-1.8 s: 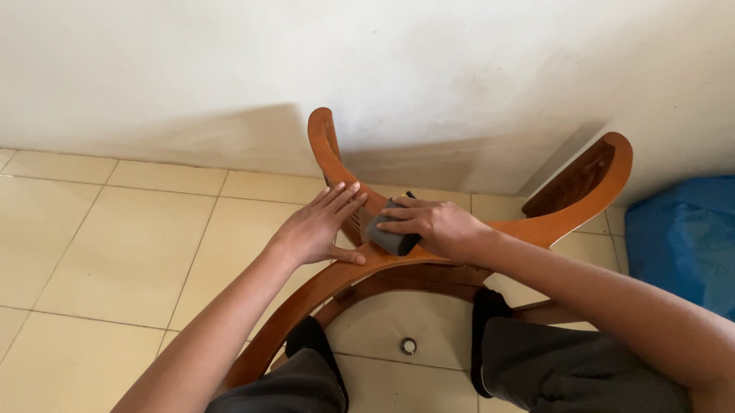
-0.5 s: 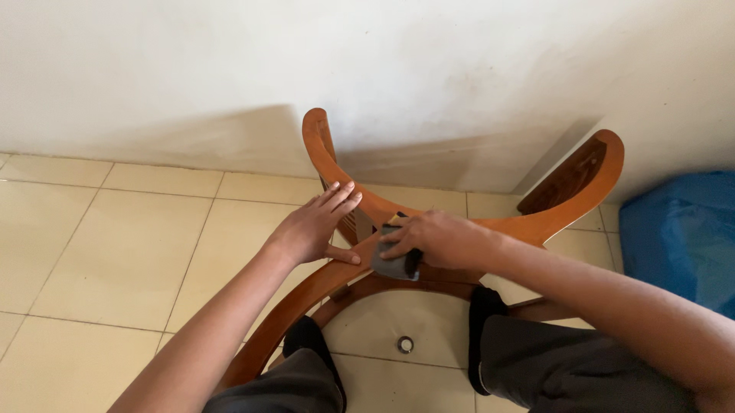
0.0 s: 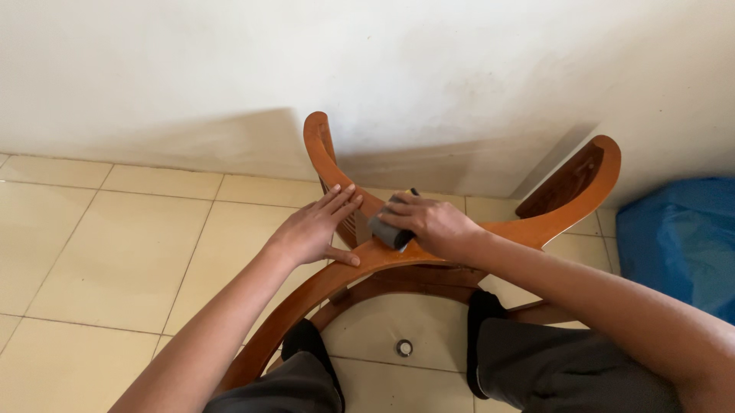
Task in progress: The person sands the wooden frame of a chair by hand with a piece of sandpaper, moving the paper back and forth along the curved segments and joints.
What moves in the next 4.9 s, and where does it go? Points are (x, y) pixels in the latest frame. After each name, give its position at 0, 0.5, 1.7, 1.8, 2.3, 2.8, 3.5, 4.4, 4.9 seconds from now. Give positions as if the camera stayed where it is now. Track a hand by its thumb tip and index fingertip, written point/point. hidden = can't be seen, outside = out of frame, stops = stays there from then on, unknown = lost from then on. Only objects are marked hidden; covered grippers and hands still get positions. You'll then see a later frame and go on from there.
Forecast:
folded gray sanding pad: (392, 226) (393, 230) (404, 226) (402, 219) (419, 244) (392, 255) (398, 258) (422, 238) (395, 256)
left hand: (355, 271)/(356, 197) (351, 260)/(359, 199) (345, 258)/(360, 199) stops
right hand: (419, 230)/(380, 215) (421, 230)/(381, 216) (419, 227)/(391, 220) (424, 224)/(396, 202) (431, 245)/(401, 246) (418, 256)/(378, 256) (419, 261)/(383, 265) (436, 235)/(407, 246) (414, 262)/(379, 265)

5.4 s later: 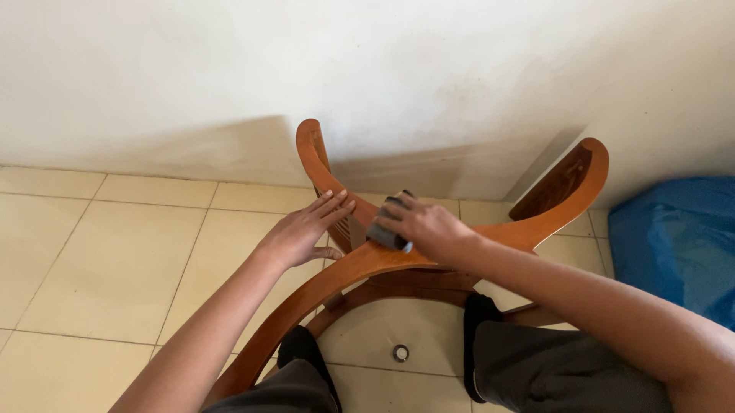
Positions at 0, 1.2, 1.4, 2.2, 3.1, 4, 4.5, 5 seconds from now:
folded gray sanding pad: (390, 228) (410, 222) (385, 231) (348, 283) (384, 251) (352, 260) (361, 251) (403, 240)
left hand: (337, 263)/(353, 203) (340, 262)/(353, 203) (337, 262)/(351, 202) (331, 257)/(354, 204) (336, 261)/(352, 202) (327, 264)/(352, 203) (321, 269)/(351, 204) (320, 267)/(352, 203)
right hand: (416, 236)/(374, 217) (426, 217)/(397, 215) (410, 238)/(370, 223) (371, 284)/(334, 293) (401, 252)/(369, 257) (381, 265)/(339, 257) (380, 262)/(345, 250) (418, 242)/(391, 254)

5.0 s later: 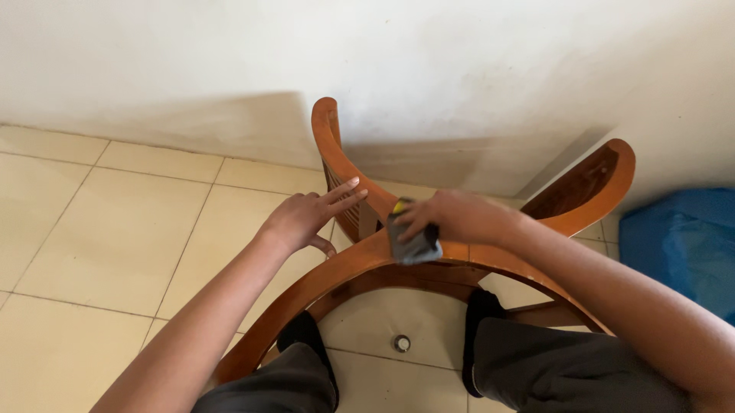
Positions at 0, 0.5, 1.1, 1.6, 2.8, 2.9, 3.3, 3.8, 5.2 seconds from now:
folded gray sanding pad: (413, 235) (403, 252) (396, 255) (410, 218) (374, 169) (371, 176) (422, 249) (403, 212) (359, 176)
left hand: (327, 256)/(363, 193) (324, 258)/(362, 193) (326, 261)/(363, 194) (328, 258)/(363, 194) (378, 184)/(368, 162) (364, 190)/(364, 157) (401, 259)/(423, 240) (375, 200)/(398, 192) (346, 193)/(350, 168)
right hand: (429, 238)/(401, 249) (429, 255)/(390, 253) (423, 259)/(382, 256) (437, 227)/(401, 203) (433, 212)/(419, 180) (451, 202)/(437, 177) (459, 226)/(458, 224) (463, 272)/(460, 228) (460, 270)/(459, 229)

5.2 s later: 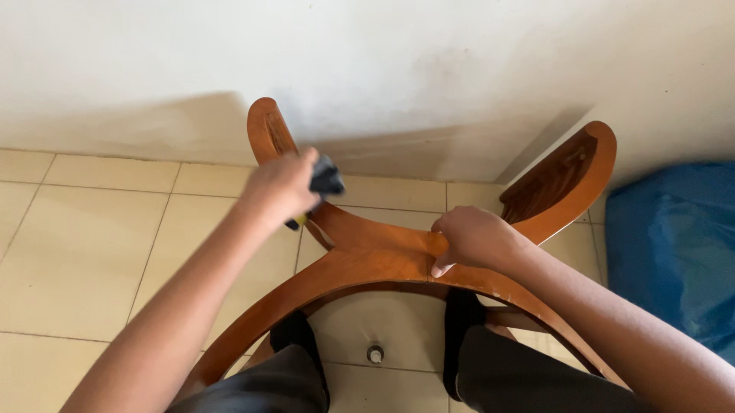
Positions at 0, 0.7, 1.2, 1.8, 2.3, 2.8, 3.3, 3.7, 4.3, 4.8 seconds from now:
folded gray sanding pad: (322, 180) (361, 213) (320, 180) (371, 246) (393, 282) (395, 255) (389, 247) (404, 288) (420, 280) (403, 243)
left hand: (308, 201)/(312, 171) (336, 227)/(357, 204) (301, 200)/(307, 166) (350, 235)/(374, 233) (368, 269)/(406, 268) (357, 245)/(390, 235) (356, 244)/(392, 240) (376, 273)/(411, 274) (387, 274)/(423, 272) (366, 237)/(406, 223)
right hand: (437, 276)/(437, 229) (440, 278)/(438, 230) (443, 277)/(442, 228) (486, 299)/(469, 218) (494, 294)/(469, 217) (494, 298)/(467, 223) (493, 301)/(471, 231) (491, 305)/(469, 232) (491, 301)/(482, 245) (488, 304)/(478, 241)

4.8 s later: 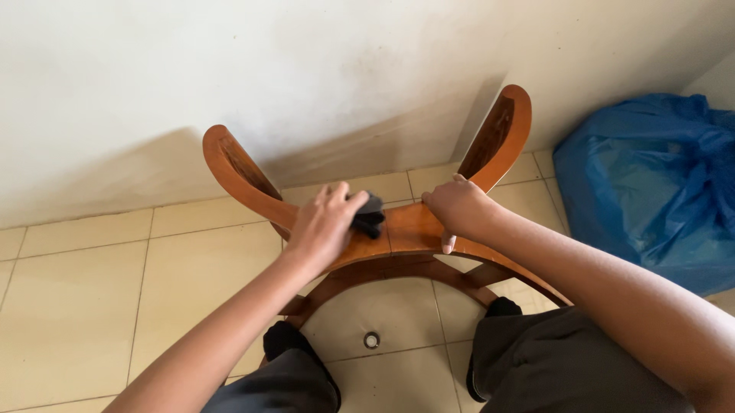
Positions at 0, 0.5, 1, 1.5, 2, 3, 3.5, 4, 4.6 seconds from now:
folded gray sanding pad: (365, 215) (348, 251) (383, 247) (342, 210) (344, 227) (354, 214) (329, 245) (384, 242) (345, 214)
left hand: (333, 216)/(364, 196) (325, 251)/(351, 244) (357, 247)/(385, 232) (317, 217)/(333, 194) (319, 227)/(350, 222) (325, 204)/(352, 200) (305, 245)/(333, 239) (358, 244)/(384, 234) (306, 209)/(338, 195)
right hand: (453, 254)/(434, 204) (451, 252)/(435, 205) (454, 251)/(439, 209) (457, 251)/(412, 193) (450, 276)/(409, 202) (448, 255)/(408, 210) (450, 251)/(407, 209) stops

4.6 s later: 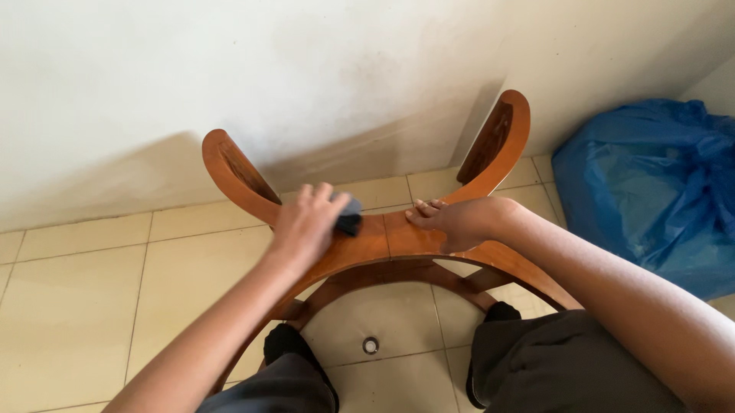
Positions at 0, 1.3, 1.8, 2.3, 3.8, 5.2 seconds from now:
folded gray sanding pad: (347, 216) (363, 267) (286, 197) (376, 266) (410, 209) (413, 268)
left hand: (307, 210)/(339, 196) (345, 263)/(366, 261) (267, 214)/(272, 183) (351, 260)/(379, 255) (370, 206)/(392, 194) (391, 263)/(415, 260)
right hand: (451, 249)/(410, 213) (451, 248)/(408, 213) (451, 250)/(409, 213) (450, 249)/(408, 213) (474, 222)/(452, 192) (474, 210)/(457, 196)

